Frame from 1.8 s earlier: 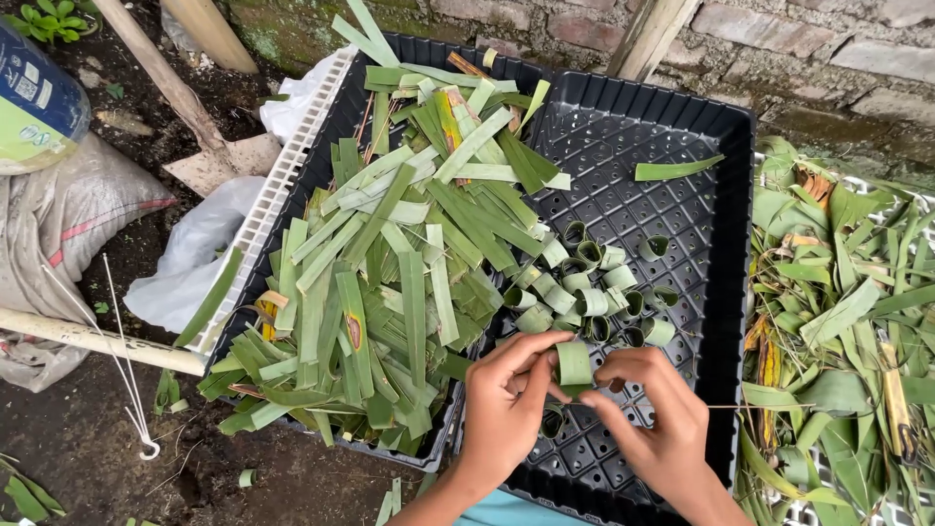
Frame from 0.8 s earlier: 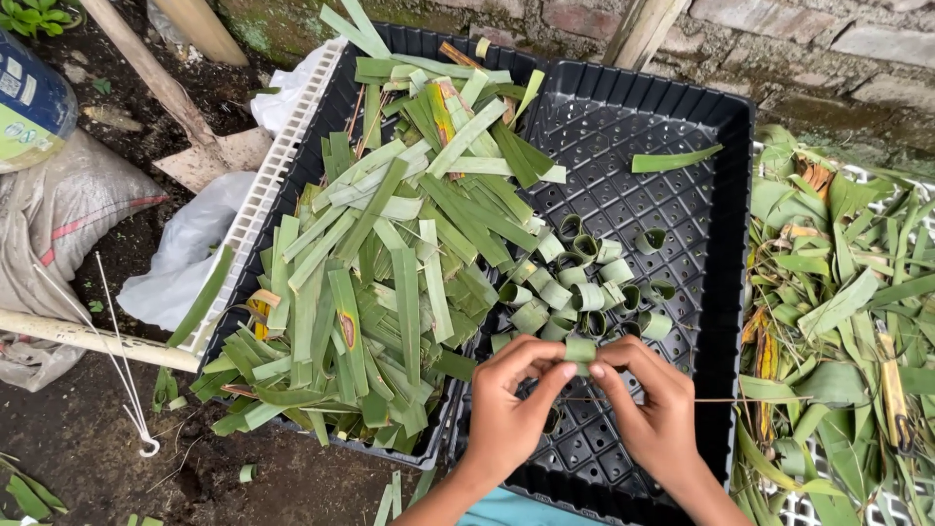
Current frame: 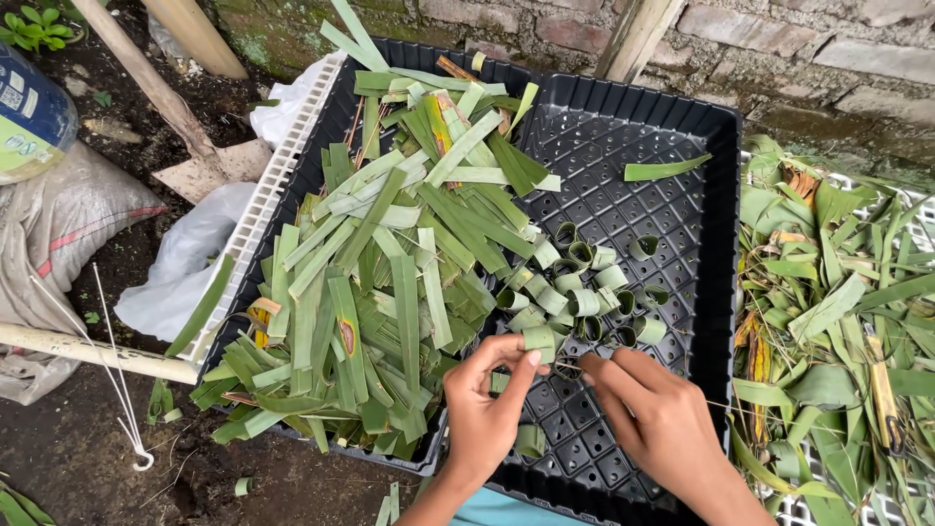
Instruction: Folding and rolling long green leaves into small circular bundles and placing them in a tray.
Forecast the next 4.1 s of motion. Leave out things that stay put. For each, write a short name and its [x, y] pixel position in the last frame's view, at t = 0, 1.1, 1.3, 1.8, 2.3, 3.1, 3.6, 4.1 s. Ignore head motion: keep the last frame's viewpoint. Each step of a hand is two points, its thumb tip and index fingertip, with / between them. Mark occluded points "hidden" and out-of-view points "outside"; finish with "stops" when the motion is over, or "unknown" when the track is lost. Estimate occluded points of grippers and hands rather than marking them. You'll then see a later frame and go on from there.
green leaf strip: [539, 343] [544, 347] [542, 341] [551, 370] [550, 367] [523, 349] [531, 351] [539, 347]
left hand: [538, 357]/[540, 344] [542, 367]/[540, 359] [532, 361]/[536, 350] [542, 367]/[551, 373] [541, 376]/[553, 376] [526, 369]/[529, 369] [530, 366]/[538, 359] [547, 372]/[551, 367]
right hand: [594, 376]/[587, 369] [552, 371]/[559, 389] [564, 367]/[554, 375] [579, 386]/[567, 389] [578, 381]/[564, 386] [566, 374]/[592, 392] [566, 376]/[580, 393] [570, 358]/[586, 395]

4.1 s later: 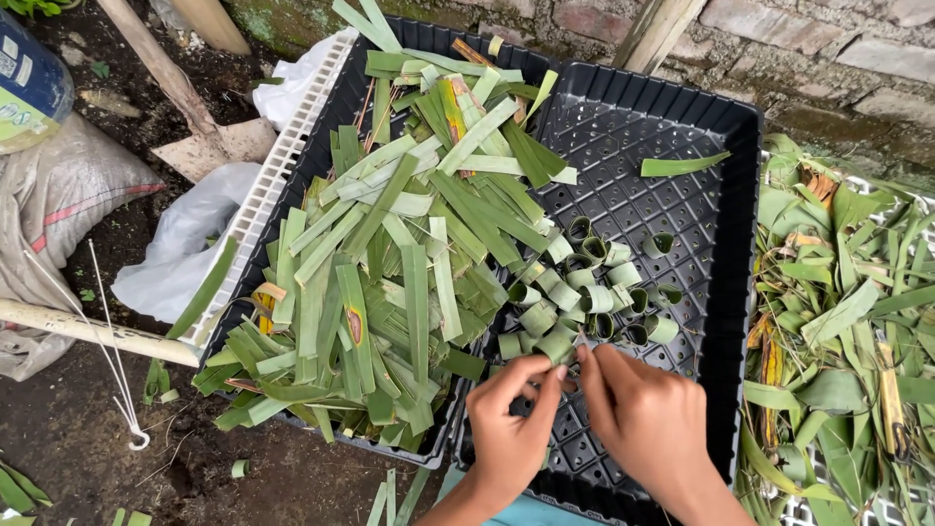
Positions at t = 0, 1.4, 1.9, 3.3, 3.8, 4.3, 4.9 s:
green leaf strip: [554, 346] [500, 373] stops
narrow green leaf strip: hidden hidden hidden [556, 347] [574, 403] [542, 351] [451, 252]
left hand: [562, 372]/[566, 367] [471, 338]/[479, 331] [486, 306]/[488, 262] [559, 364]/[566, 366] [593, 392]/[598, 386] [550, 359]/[552, 343] [473, 312]/[460, 263]
right hand: [585, 358]/[600, 396] [575, 364]/[580, 354] [521, 247]/[538, 225] [579, 339]/[582, 298] [601, 377]/[606, 372] [587, 349]/[579, 335] [545, 208]/[556, 201]

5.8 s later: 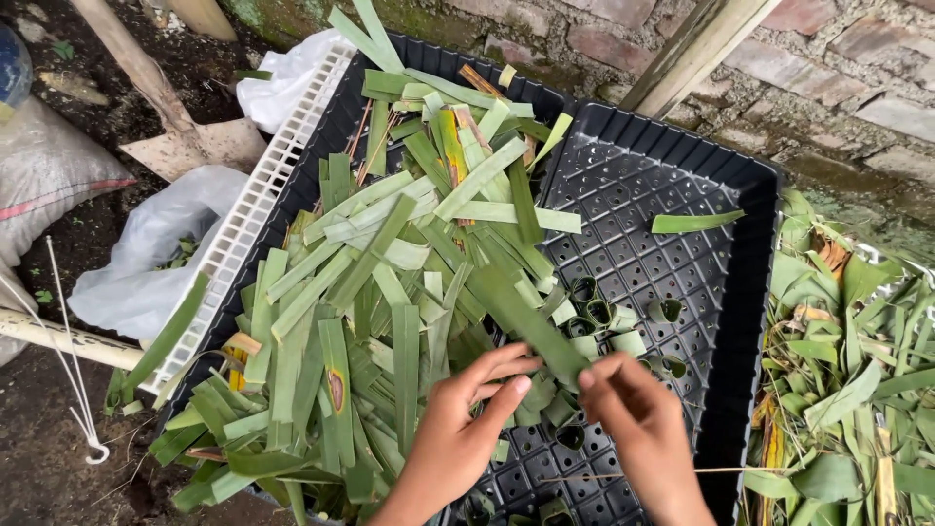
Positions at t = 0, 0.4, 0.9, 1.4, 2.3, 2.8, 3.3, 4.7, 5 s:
wide dark green leaf strip: [529, 324] [532, 423] [541, 525] [536, 461] [560, 500] [576, 467] [584, 457] [574, 465] [587, 461]
left hand: [526, 382]/[530, 346] [530, 441]/[534, 454] [556, 505]/[559, 502] [525, 478]/[526, 460] [554, 493]/[578, 475] [562, 486]/[575, 444] [560, 464]/[573, 457] [567, 468]/[589, 448] [577, 479]/[598, 468]
right hand: [582, 385]/[579, 404] [538, 479]/[535, 478] [585, 481]/[588, 486] [581, 504]/[588, 514] [574, 519]/[575, 503] [585, 506]/[581, 483] [597, 477]/[606, 452] [563, 510]/[600, 486] [588, 486]/[593, 482]

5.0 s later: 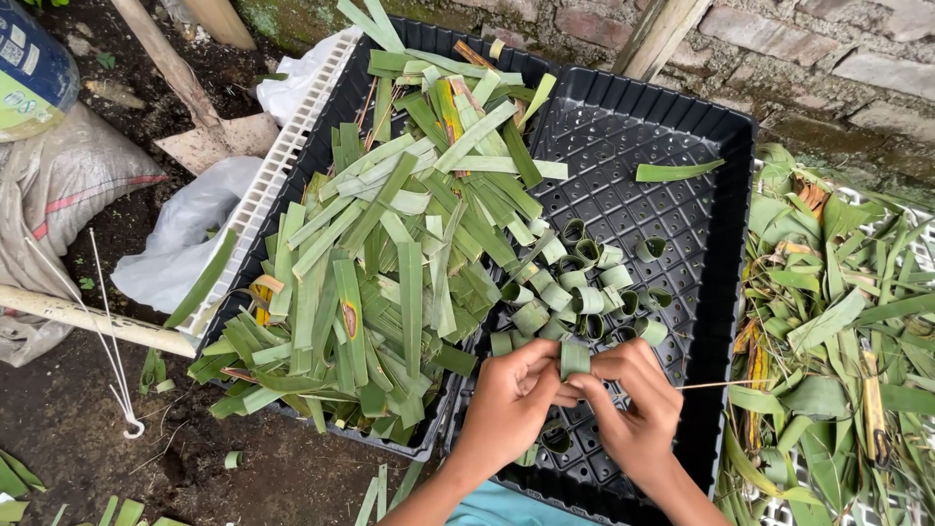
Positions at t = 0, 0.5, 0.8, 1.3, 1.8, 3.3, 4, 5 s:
thin wooden skewer: [665, 389] [665, 389] [665, 389] [664, 400] [681, 416] [680, 434] [678, 419] hidden
wide dark green leaf strip: [574, 359] [596, 360] [571, 356] [552, 344] [559, 350] [561, 380] [559, 380] [553, 355]
left hand: [565, 374]/[585, 364] [589, 377]/[589, 361] [568, 364]/[575, 354] [551, 353]/[556, 342] [559, 360]/[557, 352] [552, 376]/[561, 366] [559, 386]/[569, 380] [558, 373]/[563, 366]
right hand: [574, 376]/[579, 376] [597, 365]/[598, 379] [593, 383]/[595, 378] [608, 416]/[576, 403] [589, 373]/[584, 380] [590, 397]/[583, 404] [574, 396]/[569, 401] [575, 415]/[579, 411]

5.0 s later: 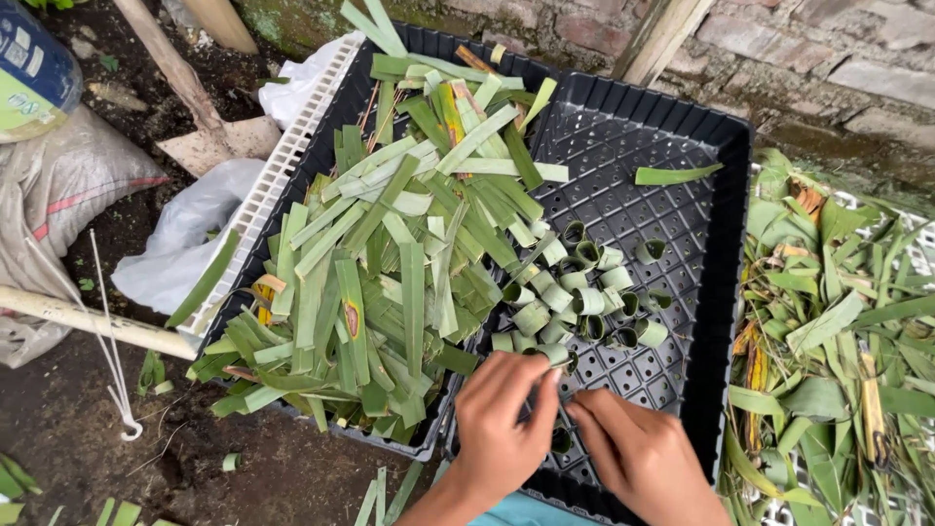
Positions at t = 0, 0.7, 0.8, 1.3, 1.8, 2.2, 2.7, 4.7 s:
wide dark green leaf strip: [552, 355] [564, 368] [560, 373] hidden hidden hidden hidden hidden
left hand: [557, 373]/[562, 366] [566, 387]/[568, 378] [556, 385]/[554, 371] [516, 376]/[521, 368] [419, 315]/[427, 291] [441, 309]/[442, 267] [437, 282]/[438, 252] [579, 369]/[575, 361]
right hand: [574, 415]/[578, 412] [606, 381]/[581, 399] [632, 370]/[611, 369] [573, 408]/[579, 411] [523, 343]/[516, 343] [488, 248]/[499, 231] [495, 256]/[510, 239] [804, 448]/[848, 411]

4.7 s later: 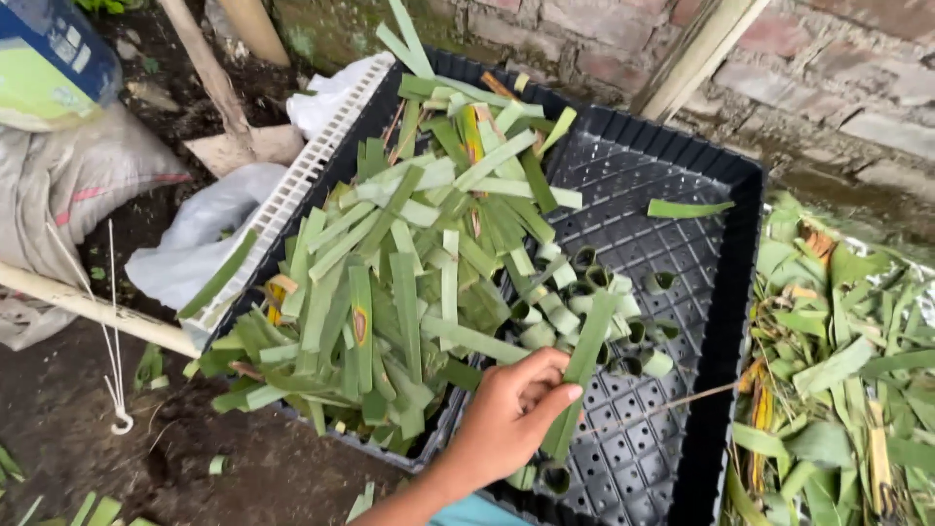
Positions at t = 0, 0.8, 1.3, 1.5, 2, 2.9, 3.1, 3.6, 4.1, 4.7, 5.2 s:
thin wooden skewer: [654, 411] [654, 411] [654, 411] [654, 411] [654, 411] [654, 411] [654, 411] [654, 411] [654, 434] [667, 437] [669, 442]
green leaf strip: [580, 374] [588, 405] [577, 392] [573, 394] [571, 386] [583, 383] [597, 377] [574, 372] [555, 362] [573, 373] [569, 366]
left hand: [581, 392]/[577, 384] [592, 404]/[596, 398] [580, 385]/[585, 385] [566, 378]/[579, 362] [565, 376]/[579, 363] [571, 381]/[583, 364] [574, 379]/[584, 362] [567, 378]/[571, 374] [548, 365]/[548, 363] [570, 383]/[571, 378] [570, 382]/[567, 371]
right hand: [804, 491]/[851, 456] [604, 371]/[616, 385] [603, 378]/[603, 355] [584, 399]/[594, 371] [564, 417]/[577, 380] [584, 396]/[580, 396] [598, 392]/[601, 394] [585, 402]/[583, 390] [628, 439]/[594, 429] [594, 403]/[585, 403] [591, 399]/[586, 400]

